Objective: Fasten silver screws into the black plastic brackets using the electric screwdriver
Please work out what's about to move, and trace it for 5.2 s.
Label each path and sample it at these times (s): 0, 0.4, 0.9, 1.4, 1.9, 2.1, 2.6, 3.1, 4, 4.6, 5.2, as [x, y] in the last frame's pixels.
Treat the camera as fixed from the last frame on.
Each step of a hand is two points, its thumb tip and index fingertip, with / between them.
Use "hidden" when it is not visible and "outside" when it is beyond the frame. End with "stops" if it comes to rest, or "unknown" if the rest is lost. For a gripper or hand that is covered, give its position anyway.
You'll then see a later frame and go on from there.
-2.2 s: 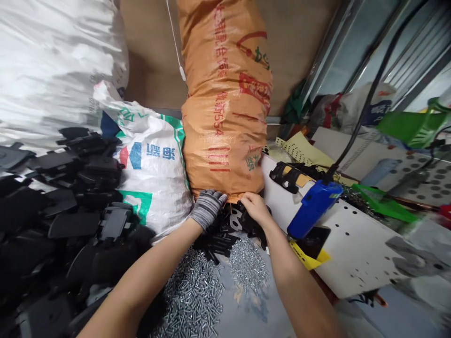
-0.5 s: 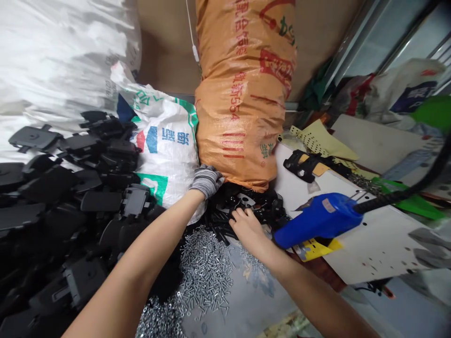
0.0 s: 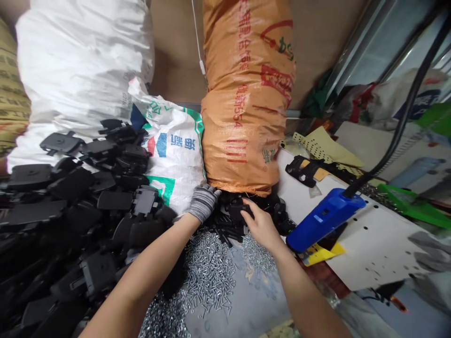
black plastic bracket: [237, 212] [236, 240] outside outside outside outside outside outside outside [164, 328] [177, 336]
left hand: [217, 199]/[220, 195] [221, 236]/[220, 217] outside outside outside outside outside/[193, 332] outside outside/[178, 337] [175, 326]/[169, 308] outside/[175, 328]
right hand: [243, 212]/[240, 201] [244, 230]/[236, 228] [238, 311]/[233, 326] outside [216, 327]/[205, 332] [215, 322]/[210, 330] outside outside outside [224, 315]/[219, 317] [202, 307]/[200, 311]

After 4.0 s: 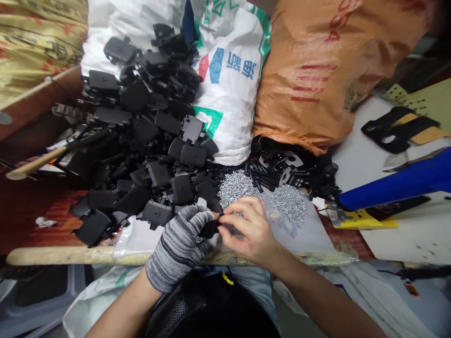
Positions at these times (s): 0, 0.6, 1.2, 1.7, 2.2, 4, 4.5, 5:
blue electric screwdriver: [402, 183] [402, 183] [402, 183] [402, 183] [416, 172] [430, 157] stops
black plastic bracket: [214, 228] [205, 211] [210, 221] [219, 230] [248, 237] [233, 255] [223, 248] [244, 239]
left hand: [213, 231]/[216, 218] [212, 213]/[209, 201] [210, 226]/[214, 213] [227, 235]/[225, 219] [248, 233]/[238, 231] unknown
right hand: [224, 227]/[221, 228] [244, 224]/[240, 225] [227, 215]/[226, 216] [235, 231]/[230, 232] [340, 174]/[369, 167] [227, 290]/[224, 243] [234, 276]/[222, 234] [391, 193]/[375, 172]

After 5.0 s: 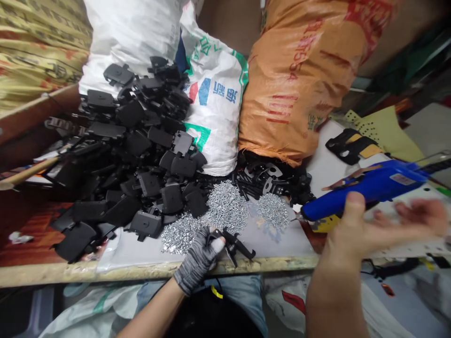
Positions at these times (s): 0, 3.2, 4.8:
blue electric screwdriver: [366, 188] [324, 176] [358, 169]
right hand: [339, 195]/[330, 180] [320, 186]/[283, 174] [316, 191]/[349, 184]

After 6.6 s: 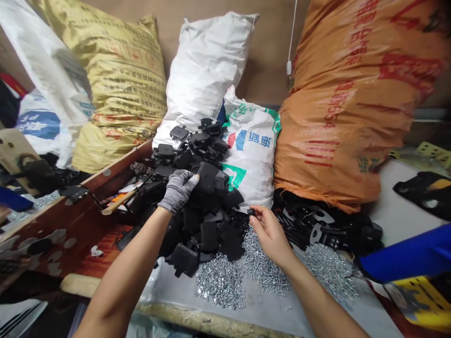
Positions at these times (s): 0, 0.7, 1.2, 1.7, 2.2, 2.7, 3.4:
blue electric screwdriver: [412, 255] [412, 255] [412, 255] [412, 255] [412, 255] [438, 237] [368, 258]
black plastic bracket: [206, 178] [249, 242] [256, 271] [276, 287] [278, 280] [279, 285] [275, 282]
left hand: [199, 177]/[193, 187] [252, 261]/[240, 237] [263, 288]/[257, 259] [274, 281]/[275, 283] [289, 291]/[289, 279] [284, 291]/[282, 281] [285, 293]/[283, 285]
right hand: [249, 215]/[247, 206] [263, 247]/[258, 234] [277, 291]/[267, 268] [328, 282]/[322, 281] [297, 287]/[283, 282] [353, 238]/[349, 216] [306, 258]/[313, 245]

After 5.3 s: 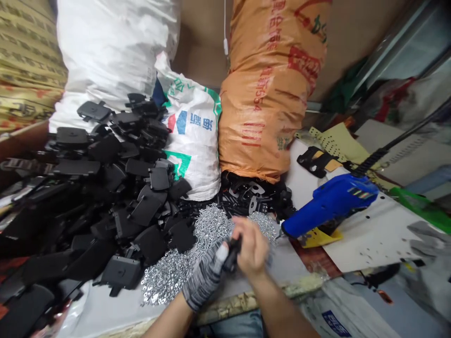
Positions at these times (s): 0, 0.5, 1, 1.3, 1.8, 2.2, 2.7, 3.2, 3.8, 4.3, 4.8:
black plastic bracket: [232, 253] [246, 207] [246, 299] [249, 310] [220, 324] [192, 298] [193, 275] [196, 292] [178, 266] [182, 283] [228, 288]
left hand: [226, 246]/[234, 241] [215, 225]/[206, 206] [234, 278]/[240, 270] [231, 297]/[237, 270] [203, 300]/[207, 309] [176, 287]/[178, 294] [199, 280]/[194, 263] [193, 296]/[193, 272] [178, 264]/[176, 258] [183, 286]/[185, 269] [221, 281]/[216, 278]
right hand: [245, 223]/[242, 213] [239, 187]/[239, 189] [231, 260]/[216, 253] [231, 269]/[215, 266] [216, 270]/[209, 265] [209, 259]/[205, 262] [204, 272]/[199, 273] [197, 287]/[186, 280] [204, 263]/[197, 261] [198, 268]/[193, 273] [311, 211]/[362, 206]

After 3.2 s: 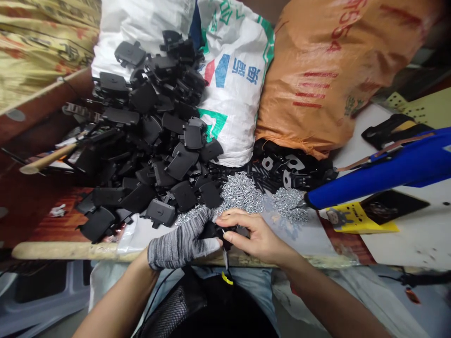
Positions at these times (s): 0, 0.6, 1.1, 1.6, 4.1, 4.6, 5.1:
black plastic bracket: [224, 235] [207, 213] [211, 226] [253, 239] hidden hidden hidden
black plastic bracket: hidden hidden hidden hidden [177, 162] [178, 166] [173, 173]
left hand: [221, 237]/[220, 220] [207, 211]/[205, 207] [211, 228]/[214, 216] [246, 232]/[241, 229] unknown
right hand: [225, 232]/[216, 224] [230, 216]/[224, 213] [227, 217]/[222, 220] [383, 182]/outside [263, 173]/[260, 172] [241, 168]/[248, 172] [229, 191]/[230, 180]

